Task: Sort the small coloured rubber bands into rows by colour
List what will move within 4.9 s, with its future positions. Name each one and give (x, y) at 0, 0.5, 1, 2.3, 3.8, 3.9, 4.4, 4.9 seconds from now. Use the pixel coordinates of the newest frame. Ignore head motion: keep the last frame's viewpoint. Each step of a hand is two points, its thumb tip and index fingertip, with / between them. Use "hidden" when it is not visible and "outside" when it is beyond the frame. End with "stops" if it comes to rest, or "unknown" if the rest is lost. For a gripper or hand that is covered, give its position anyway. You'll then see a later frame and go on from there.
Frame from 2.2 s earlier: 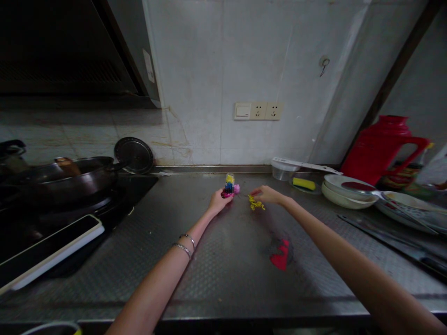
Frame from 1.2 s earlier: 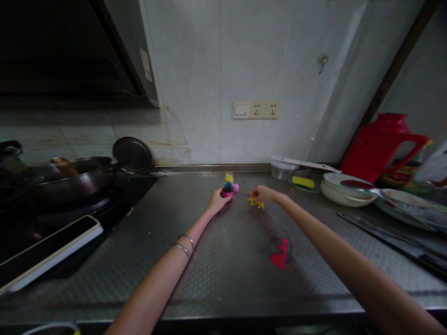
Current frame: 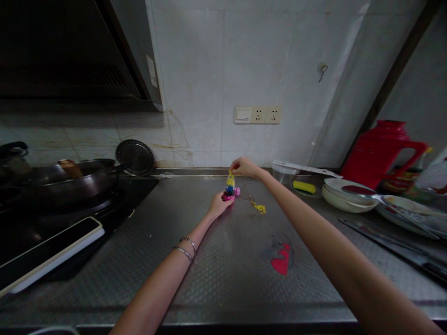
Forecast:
bunch of yellow rubber bands: hidden hidden hidden (262, 207) (242, 174) (235, 175) (230, 179) hidden
right hand: (234, 173)/(231, 173) (232, 175)/(232, 178) (226, 171)/(231, 181) (267, 212)/(259, 205) (245, 177)/(242, 178) (239, 175)/(236, 175) (231, 176)/(232, 178) (227, 172)/(231, 182)

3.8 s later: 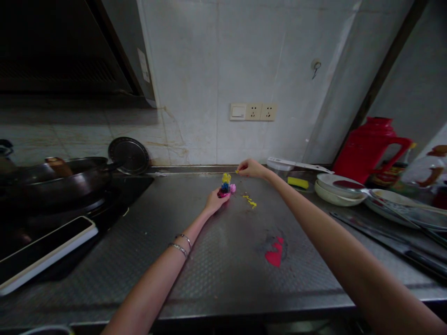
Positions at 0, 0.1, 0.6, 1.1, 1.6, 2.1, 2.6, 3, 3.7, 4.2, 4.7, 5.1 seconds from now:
bunch of yellow rubber bands: (237, 171) (230, 172) (225, 176) hidden hidden hidden hidden hidden hidden hidden hidden hidden
bunch of yellow rubber bands: (251, 202) (251, 202) (251, 202) (251, 202) (251, 202) (251, 202) (251, 202) (252, 204) (250, 204) (247, 198) (225, 173) (224, 177)
right hand: (240, 174)/(237, 174) (234, 172)/(231, 172) (226, 173)/(227, 175) (222, 169)/(226, 178) (233, 166)/(232, 170) (245, 197)/(243, 194) (248, 198)/(244, 196) (252, 201)/(249, 202) (256, 206)/(250, 206) (252, 199)/(248, 200) (230, 171)/(227, 171) (227, 174)/(228, 176)

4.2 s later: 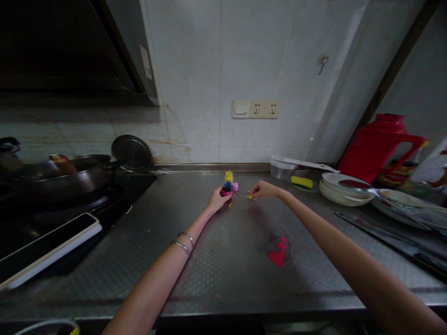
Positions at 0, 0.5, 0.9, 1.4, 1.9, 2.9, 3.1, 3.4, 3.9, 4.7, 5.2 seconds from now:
pink bottle cap: (235, 187) (235, 187) (235, 187) (235, 187) (235, 187) (235, 187) (235, 187) (235, 187) (235, 187) (238, 173) (230, 169)
bunch of yellow rubber bands: (250, 196) (228, 171) (227, 175) hidden hidden hidden hidden hidden hidden hidden hidden
small yellow rubber band: (230, 205) (230, 205) (230, 205) (230, 205) (230, 205) (237, 185) (233, 169) (230, 171) hidden hidden hidden
right hand: (255, 197)/(251, 199) (233, 170)/(229, 170) (229, 172)/(230, 174) (223, 168)/(228, 177) (237, 170)/(237, 174) (236, 186)/(236, 188) (235, 169)/(234, 171) (233, 170)/(231, 172) (234, 162)/(233, 169) (236, 176)/(236, 172) (230, 174)/(226, 169)

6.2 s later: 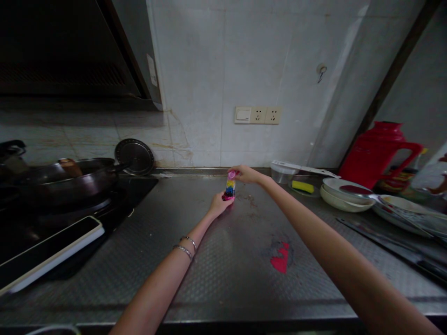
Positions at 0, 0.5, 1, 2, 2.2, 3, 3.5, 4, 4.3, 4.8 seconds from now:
small clear bottle of coloured rubber bands: (229, 189) (229, 190) (230, 189) (230, 189) (229, 189) (228, 190) (230, 190) (281, 187) (289, 191) (288, 191)
pink bottle cap: (232, 174) (230, 176) (232, 177) (231, 176) (231, 177) (230, 177) (232, 177) (286, 175) (295, 180) (293, 179)
left hand: (234, 200)/(232, 195) (234, 200)/(233, 195) (234, 199)/(233, 196) (234, 199)/(233, 195) (234, 199)/(233, 195) (234, 199)/(233, 196) (234, 200)/(232, 192) (228, 199)/(227, 189) stops
right hand: (233, 178)/(227, 174) (230, 180)/(227, 178) (232, 180)/(227, 176) (242, 172)/(240, 169) (233, 179)/(236, 168) (227, 179)/(233, 170) (228, 191)/(230, 185) (277, 186)/(283, 183) (286, 190)/(292, 187) (290, 189)/(301, 185)

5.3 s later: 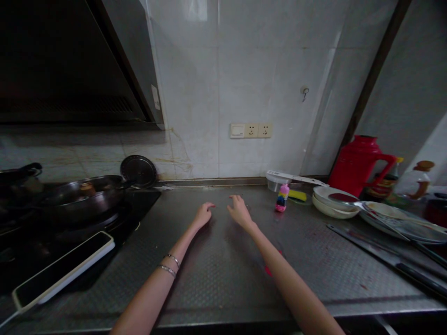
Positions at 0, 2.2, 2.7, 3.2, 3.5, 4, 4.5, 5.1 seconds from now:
small clear bottle of coloured rubber bands: (281, 200) (281, 200) (281, 200) (281, 200) (281, 200) (281, 200) (282, 201) (264, 199)
pink bottle cap: (285, 189) (285, 189) (285, 189) (285, 189) (285, 189) (285, 189) (285, 190) (266, 187)
right hand: (230, 205)/(229, 198) (222, 218)/(223, 215) (222, 218)/(223, 215) (222, 218)/(224, 215) (223, 218)/(224, 215) (243, 196)/(242, 186) (276, 199)/(294, 190) (258, 199)/(264, 197)

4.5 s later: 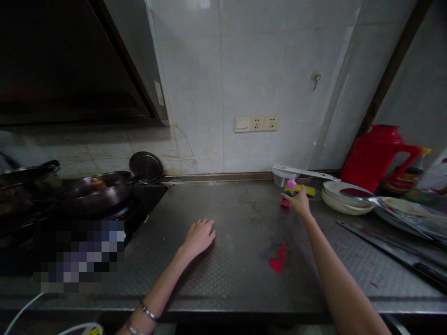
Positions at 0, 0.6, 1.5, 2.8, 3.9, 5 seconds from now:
small clear bottle of coloured rubber bands: (288, 196) (269, 193) (202, 200) stops
pink bottle cap: (291, 184) (271, 182) (201, 189) stops
left hand: (214, 230)/(215, 224) (208, 196)/(212, 191) (204, 193)/(204, 185) (206, 194)/(199, 188) (199, 193)/(194, 185) (198, 196)/(193, 187)
right hand: (282, 194)/(301, 185) (263, 194)/(269, 192) (197, 204)/(201, 199) stops

